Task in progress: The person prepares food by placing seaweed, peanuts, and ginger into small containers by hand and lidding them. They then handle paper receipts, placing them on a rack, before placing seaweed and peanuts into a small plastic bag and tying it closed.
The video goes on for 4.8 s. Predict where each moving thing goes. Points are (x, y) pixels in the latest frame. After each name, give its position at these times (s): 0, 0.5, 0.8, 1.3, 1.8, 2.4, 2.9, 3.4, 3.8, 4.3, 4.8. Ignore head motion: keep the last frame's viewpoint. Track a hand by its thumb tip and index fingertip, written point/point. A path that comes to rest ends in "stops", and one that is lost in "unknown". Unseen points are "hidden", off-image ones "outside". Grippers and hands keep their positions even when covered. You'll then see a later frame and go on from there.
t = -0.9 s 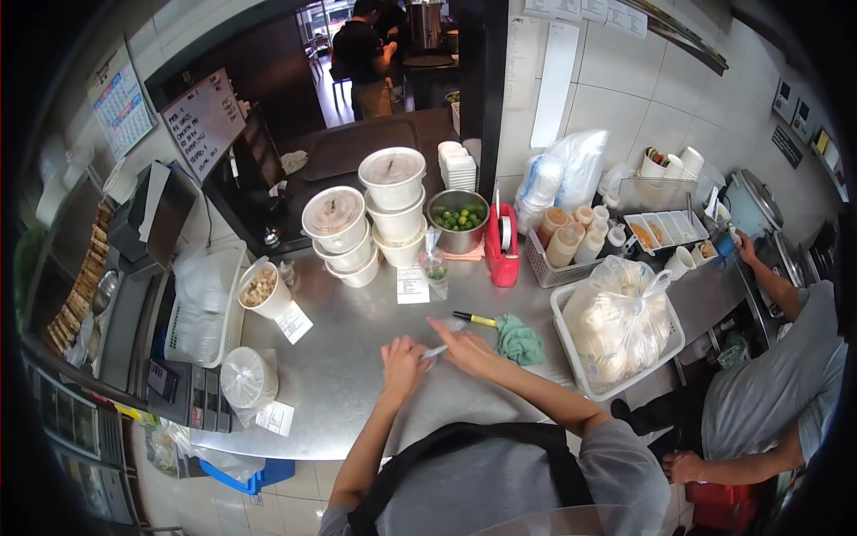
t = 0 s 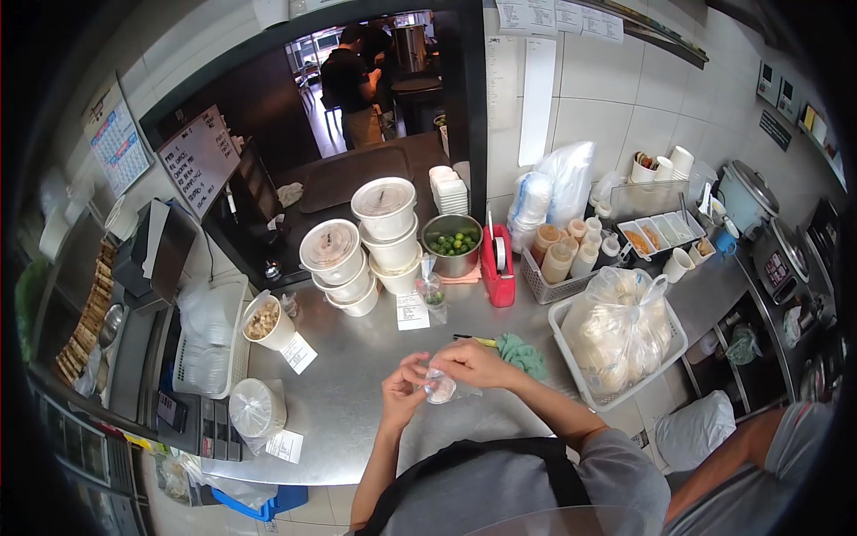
small clear plastic bag with condiment cups: (439, 386) (427, 363) (430, 355) (434, 360) (441, 394) (425, 399) (413, 403) (416, 381) (421, 366) (412, 377) (419, 385)
green cleaning cloth: (521, 355) (521, 355) (521, 355) (521, 355) (521, 355) (521, 355) (521, 355) (506, 362) (492, 368) stops
left hand: (437, 388)/(429, 384) (419, 364)/(418, 359) (417, 360)/(417, 356) (420, 363)/(425, 362) (426, 377)/(434, 373) (434, 427)/(438, 411) (399, 398)/(405, 392) (505, 381)/(507, 370) (442, 373)/(421, 354) (426, 378)/(402, 375) (432, 389)/(411, 376)
right hand: (435, 366)/(439, 372) (430, 362)/(424, 361) (423, 369)/(429, 359) (426, 366)/(435, 350) (434, 383)/(427, 373) (436, 431)/(430, 427) (466, 385)/(451, 369) (516, 380)/(517, 374) (517, 381)/(519, 375) (517, 381)/(519, 374) (514, 381)/(517, 368)

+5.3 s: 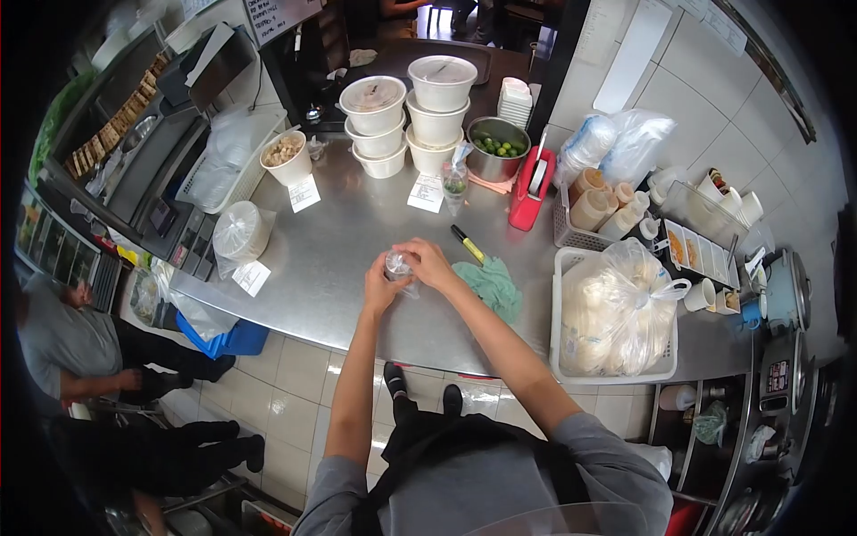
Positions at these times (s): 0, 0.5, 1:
left hand: (414, 278)/(397, 254) (472, 305)/(471, 282) (473, 408)/(469, 404)
right hand: (403, 254)/(395, 247) (498, 301)/(499, 285) (497, 307)/(499, 289)

